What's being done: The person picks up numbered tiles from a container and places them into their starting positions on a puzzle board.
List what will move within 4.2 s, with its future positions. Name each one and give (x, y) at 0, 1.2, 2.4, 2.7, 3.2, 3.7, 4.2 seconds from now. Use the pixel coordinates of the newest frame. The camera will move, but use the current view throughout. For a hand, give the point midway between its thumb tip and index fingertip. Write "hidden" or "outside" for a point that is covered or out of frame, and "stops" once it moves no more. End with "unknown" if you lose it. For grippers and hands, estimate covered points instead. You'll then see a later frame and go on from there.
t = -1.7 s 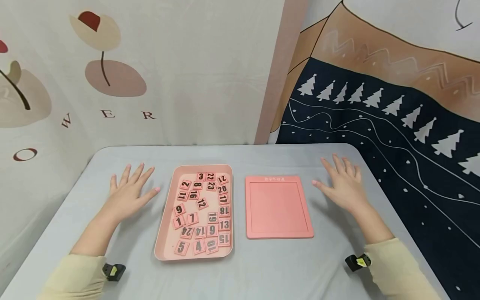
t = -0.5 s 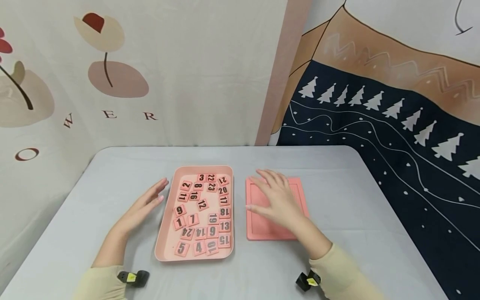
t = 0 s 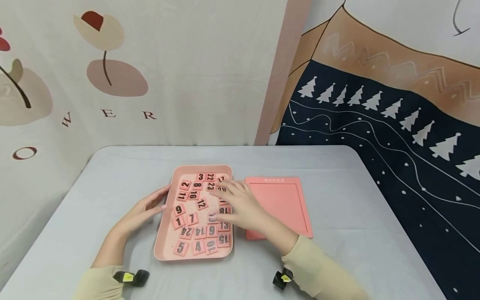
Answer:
pink number 1 tile: (179, 222) (179, 222) (178, 220) (178, 219) (178, 219) (184, 215) (214, 205)
right hand: (204, 205) (171, 222) (174, 220) (173, 221) (174, 220) (178, 217) (210, 206)

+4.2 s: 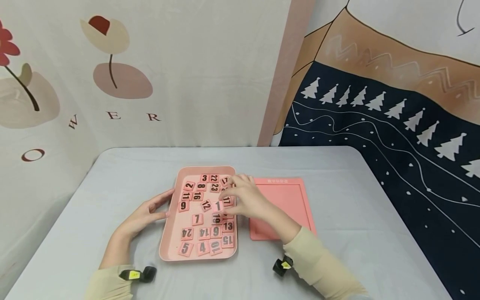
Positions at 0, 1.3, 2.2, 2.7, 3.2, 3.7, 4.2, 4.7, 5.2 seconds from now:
pink number 1 tile: (218, 206) (259, 189) stops
right hand: (214, 207) (256, 190) (251, 183) (217, 178) (188, 178) (180, 182) (181, 185) stops

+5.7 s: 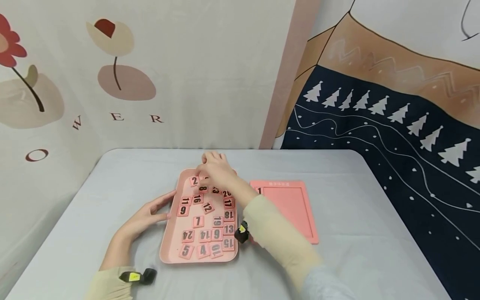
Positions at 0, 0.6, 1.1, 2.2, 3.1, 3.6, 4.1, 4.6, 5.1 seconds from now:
pink number 2 tile: (194, 181) (230, 180) (265, 189) (269, 190) stops
right hand: (189, 180) (226, 181) (260, 190) (263, 192) (212, 179) (202, 180) stops

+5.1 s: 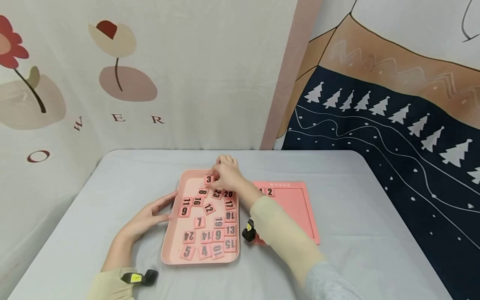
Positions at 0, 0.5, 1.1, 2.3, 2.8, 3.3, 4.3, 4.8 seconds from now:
pink number 3 tile: (209, 179) (223, 173) (263, 188) (280, 191) stops
right hand: (202, 182) (218, 175) (259, 189) (276, 193) (275, 193) (274, 189) (207, 244) (201, 254)

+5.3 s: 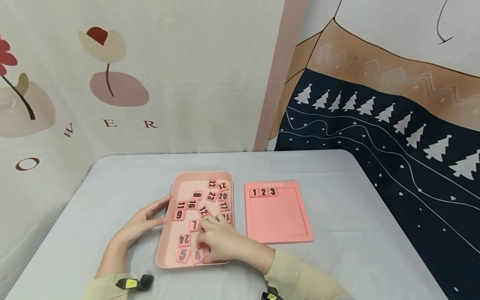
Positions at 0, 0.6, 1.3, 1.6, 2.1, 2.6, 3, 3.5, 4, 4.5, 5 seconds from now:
pink number 4 tile: (197, 255) (203, 245) (253, 215) (272, 203) (284, 192) stops
right hand: (194, 257) (200, 247) (251, 217) (268, 204) (282, 193) (279, 192) (278, 191) (244, 199) (197, 239) (180, 258) (180, 260)

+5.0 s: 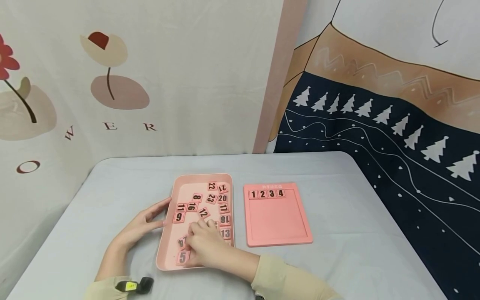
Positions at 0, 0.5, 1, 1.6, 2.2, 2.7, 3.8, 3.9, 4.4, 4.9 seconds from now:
pink number 5 tile: (182, 257) (191, 249) (226, 223) (277, 200) (288, 193) stops
right hand: (180, 262) (186, 253) (222, 226) (272, 201) (283, 193) (287, 191) (285, 194) (285, 193) (285, 194) (269, 191)

